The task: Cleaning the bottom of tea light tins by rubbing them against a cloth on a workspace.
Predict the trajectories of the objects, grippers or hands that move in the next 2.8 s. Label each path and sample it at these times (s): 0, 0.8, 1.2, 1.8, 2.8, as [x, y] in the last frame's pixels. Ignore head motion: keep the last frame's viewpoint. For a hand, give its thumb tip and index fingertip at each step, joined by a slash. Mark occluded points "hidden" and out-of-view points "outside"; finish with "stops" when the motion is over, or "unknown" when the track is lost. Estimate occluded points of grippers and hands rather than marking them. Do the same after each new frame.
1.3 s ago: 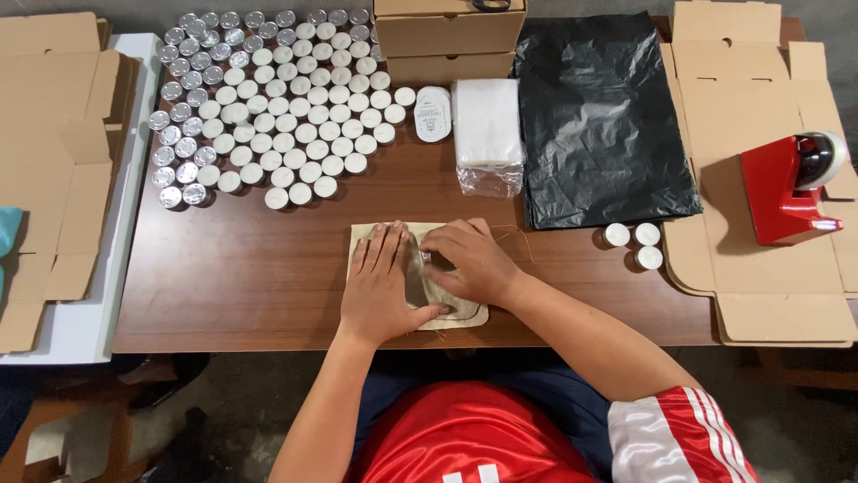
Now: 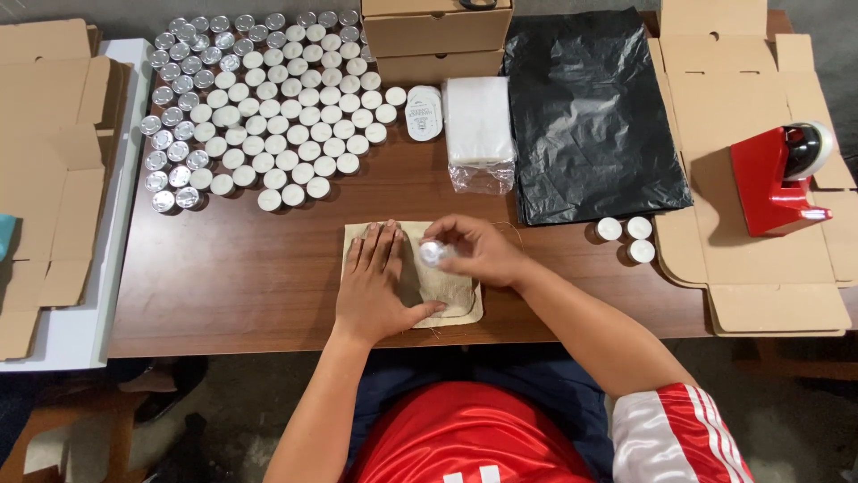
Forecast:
white tea light in silver tin: [433, 251] [432, 261] [427, 279] [483, 228] hidden
right hand: [436, 270]/[426, 236] [424, 274]/[426, 255] [419, 294]/[417, 274] [497, 219]/[468, 209] [579, 265]/[598, 234]

